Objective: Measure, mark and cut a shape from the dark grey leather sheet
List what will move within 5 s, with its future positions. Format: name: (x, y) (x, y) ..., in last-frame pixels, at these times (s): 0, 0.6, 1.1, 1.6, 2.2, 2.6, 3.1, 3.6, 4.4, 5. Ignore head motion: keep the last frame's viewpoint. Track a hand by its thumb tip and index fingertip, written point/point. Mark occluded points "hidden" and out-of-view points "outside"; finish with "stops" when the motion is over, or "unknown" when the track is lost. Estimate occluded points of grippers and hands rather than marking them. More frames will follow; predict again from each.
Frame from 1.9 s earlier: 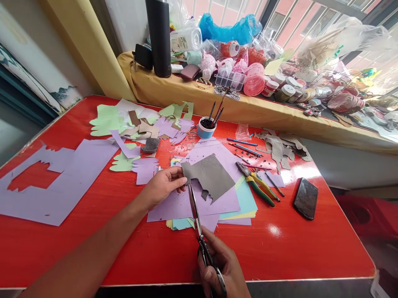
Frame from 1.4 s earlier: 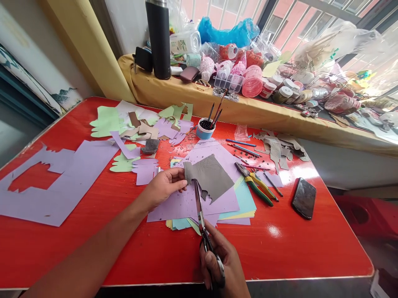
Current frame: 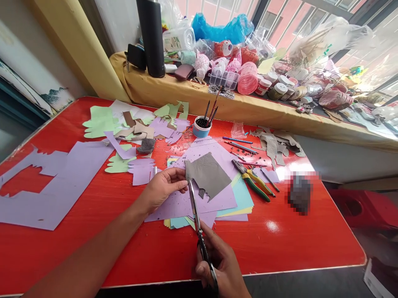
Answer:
left hand: (190, 183)/(189, 176) (192, 185)/(191, 176) (193, 185)/(191, 176) (193, 182)/(188, 184) (193, 182)/(188, 186) stops
right hand: (198, 265)/(195, 220) (195, 258)/(194, 216) (195, 253)/(195, 214) (193, 254)/(195, 214) (198, 256)/(194, 215) (199, 258)/(194, 214) (197, 258)/(193, 214) (199, 257)/(193, 214) (198, 259)/(193, 215) (196, 256)/(193, 214)

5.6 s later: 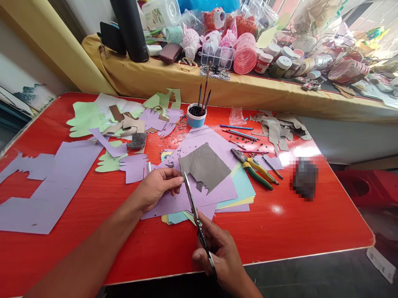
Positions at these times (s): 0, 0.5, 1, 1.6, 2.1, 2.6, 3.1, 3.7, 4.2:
left hand: (187, 182)/(182, 182) (187, 181)/(182, 182) (186, 181)/(181, 182) (186, 182)/(180, 183) (183, 175)/(177, 180) stops
right hand: (194, 252)/(192, 209) (192, 249)/(193, 210) (190, 248)/(191, 210) (190, 251)/(190, 209) (186, 251)/(189, 210) (190, 251)/(190, 210) (191, 255)/(189, 210) (192, 253)/(190, 210) (193, 250)/(191, 211)

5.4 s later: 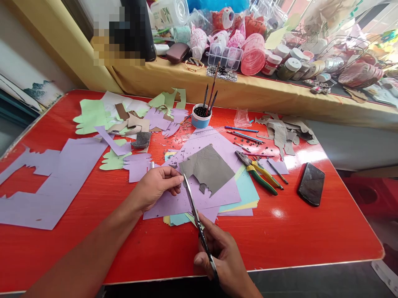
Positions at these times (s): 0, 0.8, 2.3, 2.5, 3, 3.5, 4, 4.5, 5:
right hand: (194, 257)/(192, 212) (194, 250)/(191, 213) (195, 254)/(192, 212) (195, 255)/(192, 212) (196, 253)/(194, 211) (194, 248)/(193, 213) (194, 254)/(192, 211) (194, 251)/(192, 212) (193, 249)/(192, 213)

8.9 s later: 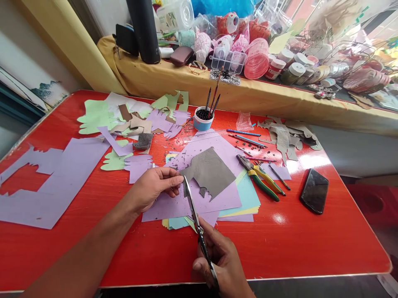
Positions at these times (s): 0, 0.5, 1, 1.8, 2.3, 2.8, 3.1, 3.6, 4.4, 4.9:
right hand: (192, 262)/(191, 215) (193, 263)/(191, 216) (194, 263)/(191, 214) (192, 255)/(192, 214) (190, 253)/(192, 214) (189, 255)/(192, 214) (194, 260)/(191, 212) (195, 258)/(191, 210) (193, 250)/(191, 213) (191, 248)/(191, 212)

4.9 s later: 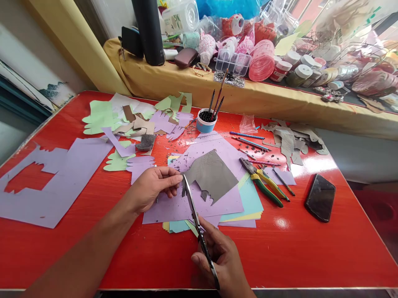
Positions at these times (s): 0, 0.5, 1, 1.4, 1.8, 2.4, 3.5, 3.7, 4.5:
right hand: (192, 254)/(192, 216) (191, 261)/(191, 215) (191, 258)/(191, 213) (190, 251)/(191, 213) (192, 250)/(190, 214) (193, 256)/(191, 212) (193, 243)/(190, 214) (194, 242)/(190, 214) (191, 251)/(189, 212)

